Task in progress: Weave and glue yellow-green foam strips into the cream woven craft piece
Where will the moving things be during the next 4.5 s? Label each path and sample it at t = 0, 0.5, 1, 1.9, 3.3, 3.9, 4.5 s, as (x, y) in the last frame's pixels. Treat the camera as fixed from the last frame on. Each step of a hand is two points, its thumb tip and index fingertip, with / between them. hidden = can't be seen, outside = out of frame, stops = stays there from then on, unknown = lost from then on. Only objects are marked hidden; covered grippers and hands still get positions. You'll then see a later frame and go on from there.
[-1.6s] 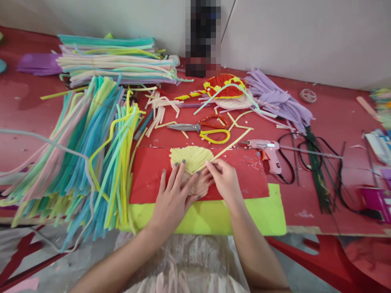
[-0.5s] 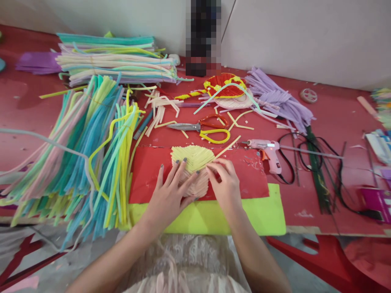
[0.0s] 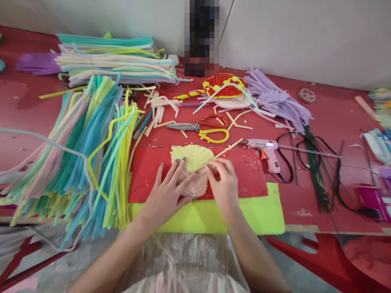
pale yellow strip: (216, 156) (217, 157) (217, 157) (219, 156) (236, 183) (237, 181) (238, 180)
left hand: (191, 194)/(196, 173) (191, 194)/(195, 174) (190, 193)/(195, 172) (186, 172)/(188, 172) (189, 188)/(197, 190) (189, 188)/(196, 190) (190, 191)/(198, 191)
right hand: (210, 168)/(207, 164) (213, 174)/(208, 162) (212, 178)/(207, 162) (200, 171)/(195, 172) (209, 191)/(205, 191) stops

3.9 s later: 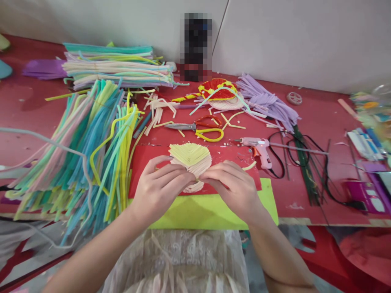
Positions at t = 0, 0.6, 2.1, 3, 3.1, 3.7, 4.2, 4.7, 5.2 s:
pale yellow strip: (229, 169) (230, 168) (234, 162) (234, 161) (234, 161) (227, 154) (221, 153) stops
left hand: (186, 179)/(193, 179) (187, 181)/(194, 180) (193, 190)/(196, 188) (191, 185)/(196, 185) (191, 186)/(196, 185) (177, 173)/(184, 155) (189, 188)/(185, 164) stops
right hand: (204, 178)/(202, 180) (205, 178)/(202, 180) (203, 183)/(200, 187) (203, 180)/(200, 185) (203, 181)/(200, 186) (197, 167)/(196, 169) (194, 165)/(192, 167) stops

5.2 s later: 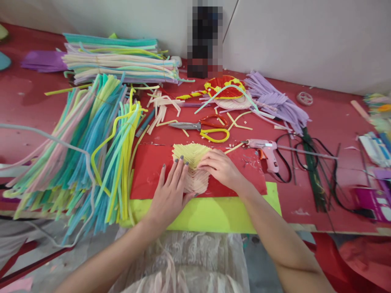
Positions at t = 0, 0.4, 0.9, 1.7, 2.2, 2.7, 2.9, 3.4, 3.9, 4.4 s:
pale yellow strip: (225, 153) (225, 154) (220, 155) (219, 167) stops
pink hot glue gun: (265, 148) (265, 148) (265, 148) (265, 148) (265, 148) (266, 145) (284, 141) (232, 140) (230, 150) (228, 162)
right hand: (199, 167)/(198, 168) (198, 168)/(196, 168) (210, 169)/(203, 164) (212, 178)/(205, 164) (223, 175)/(218, 161) (270, 150)/(271, 152) (286, 152)/(287, 150) (225, 153)/(231, 148) (224, 163)/(234, 162) (226, 174)/(236, 167)

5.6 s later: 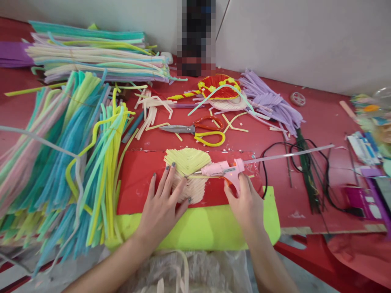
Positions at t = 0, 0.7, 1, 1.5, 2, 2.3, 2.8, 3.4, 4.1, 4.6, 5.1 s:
pale yellow strip: (215, 177) (215, 177) (215, 177) (215, 177) (215, 177) (215, 177) (215, 177) (216, 162) (215, 164) (215, 161) (214, 160)
pink hot glue gun: (227, 169) (236, 167) (238, 167) (241, 166) (245, 165) (266, 155) (265, 145) stops
right hand: (228, 183)/(234, 174) (236, 183)/(242, 172) (238, 183)/(244, 172) (240, 182)/(247, 172) (242, 180)/(251, 170) (254, 165)/(267, 164) (253, 153)/(267, 154) (223, 164)/(218, 159) (217, 164)/(218, 163) (215, 162)/(217, 162) (214, 160)/(215, 161)

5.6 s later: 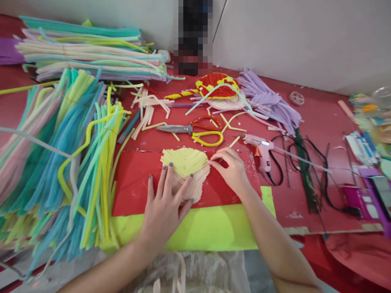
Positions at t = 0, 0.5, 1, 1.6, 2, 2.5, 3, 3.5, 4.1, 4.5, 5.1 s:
left hand: (190, 199)/(191, 177) (193, 198)/(193, 174) (193, 198)/(192, 174) (194, 198)/(193, 174) (194, 197)/(192, 174) (194, 197)/(192, 174) (194, 198)/(192, 175) (182, 200)/(177, 175) (183, 204)/(182, 180) (168, 188)/(176, 183) (182, 176)/(182, 176)
right hand: (211, 161)/(213, 162) (212, 160)/(212, 161) (213, 171)/(211, 156) (202, 191)/(200, 169) (204, 189)/(202, 169) (204, 188)/(206, 166) (204, 188)/(206, 165) (199, 195)/(196, 175) (192, 200)/(188, 178) (205, 182)/(194, 171) (200, 183)/(188, 175)

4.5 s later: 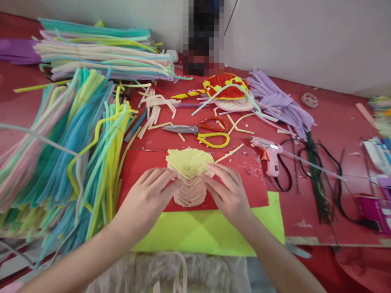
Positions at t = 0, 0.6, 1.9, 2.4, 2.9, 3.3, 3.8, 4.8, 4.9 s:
left hand: (173, 189)/(181, 184) (187, 177)/(187, 177) (189, 175)/(188, 175) (189, 178)/(187, 177) (190, 174)/(187, 174) (185, 174)/(185, 174) stops
right hand: (210, 184)/(199, 173) (204, 185)/(192, 176) (204, 185)/(193, 178) (203, 191)/(194, 179) (203, 191)/(193, 178) (203, 191)/(193, 178) (203, 191)/(194, 178) (203, 191)/(193, 178) (206, 191)/(196, 176)

